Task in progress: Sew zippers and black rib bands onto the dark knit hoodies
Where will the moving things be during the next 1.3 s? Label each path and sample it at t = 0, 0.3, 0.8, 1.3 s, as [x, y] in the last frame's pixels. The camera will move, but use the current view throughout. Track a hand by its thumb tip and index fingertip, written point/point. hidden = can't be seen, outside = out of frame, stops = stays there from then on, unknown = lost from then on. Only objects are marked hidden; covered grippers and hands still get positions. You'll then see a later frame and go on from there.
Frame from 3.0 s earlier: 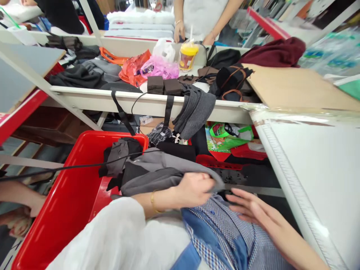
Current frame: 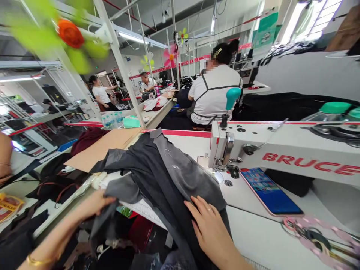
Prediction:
dark grey knit hoodie: [163, 180] [170, 183] [154, 179] [148, 177]
left hand: [116, 198]/[114, 196] [137, 157]/[144, 144] [184, 178]/[192, 175] [199, 188]/[208, 191]
right hand: [199, 219]/[184, 203] [201, 213]/[190, 198] [206, 205]/[204, 197] [170, 206]/[170, 196]

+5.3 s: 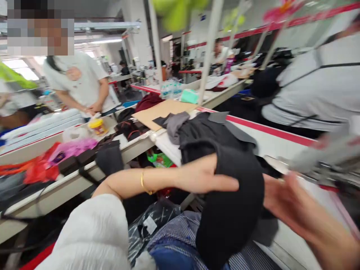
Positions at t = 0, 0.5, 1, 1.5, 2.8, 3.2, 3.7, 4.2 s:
dark grey knit hoodie: [211, 137] [211, 137] [211, 137] [214, 137] [211, 145] stops
black rib band: [233, 202] [254, 225] [270, 249] [247, 195] [257, 198] [258, 200] [257, 202] [267, 203]
left hand: [237, 186]/[252, 174] [248, 186]/[249, 192] [245, 177]/[254, 185] [292, 172]/[302, 176] [278, 179]/[267, 179] [277, 180]/[267, 178] [277, 180]/[269, 179] [286, 182]/[278, 182]
right hand: [279, 171]/[235, 179] [273, 262]/[251, 228] [272, 234]/[258, 217] [288, 198]/[271, 199] [289, 212]/[273, 198] [292, 211]/[275, 199] [293, 196]/[286, 199] [306, 194]/[293, 193]

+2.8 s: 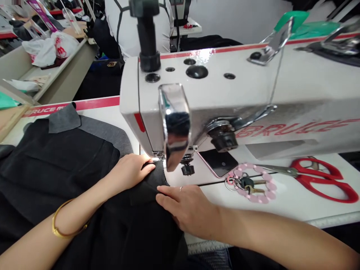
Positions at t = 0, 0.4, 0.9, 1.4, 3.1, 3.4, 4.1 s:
dark grey knit hoodie: [73, 180] [74, 178] [76, 179] [67, 181] [58, 202] [47, 203] [60, 199]
black rib band: [149, 221] [151, 224] [153, 221] [159, 209] [146, 225] [142, 253] [163, 235]
left hand: [153, 164]/[151, 165] [154, 165]/[150, 163] [155, 164]/[153, 162] [159, 162]/[157, 162] [140, 199]/[151, 172] [143, 200]/[158, 180] [153, 200]/[167, 183]
right hand: [174, 204]/[159, 199] [174, 203]/[161, 200] [168, 179]/[168, 179] [171, 172]/[167, 172] [158, 207]/[152, 189] [166, 208]/[168, 203] [178, 206]/[174, 208]

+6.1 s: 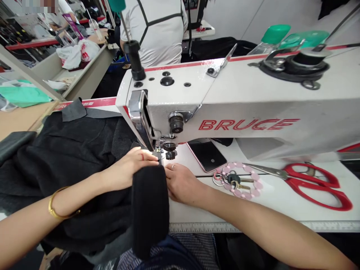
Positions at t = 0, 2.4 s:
dark grey knit hoodie: [79, 161] [86, 155]
right hand: [162, 183]/[163, 184] [167, 164]/[158, 164]

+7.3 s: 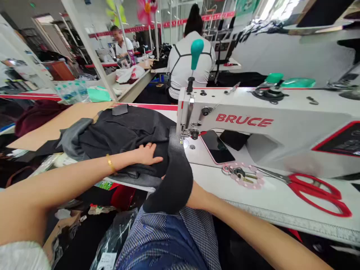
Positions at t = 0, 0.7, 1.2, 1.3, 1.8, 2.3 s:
dark grey knit hoodie: [127, 139] [136, 133] [141, 130] [141, 130] [141, 129] [140, 132]
black rib band: [176, 178] [166, 168] [171, 167] [174, 168] [170, 167] [174, 170]
left hand: [163, 160]/[158, 147] [170, 154]/[178, 146] [175, 157]/[187, 150] [179, 155]/[189, 149] [175, 157]/[186, 150] [176, 158]/[185, 155]
right hand: [166, 189]/[159, 180] [178, 170]/[172, 165] [183, 160]/[182, 162] [184, 157]/[182, 159] [186, 162]/[185, 164] [187, 169]/[184, 170]

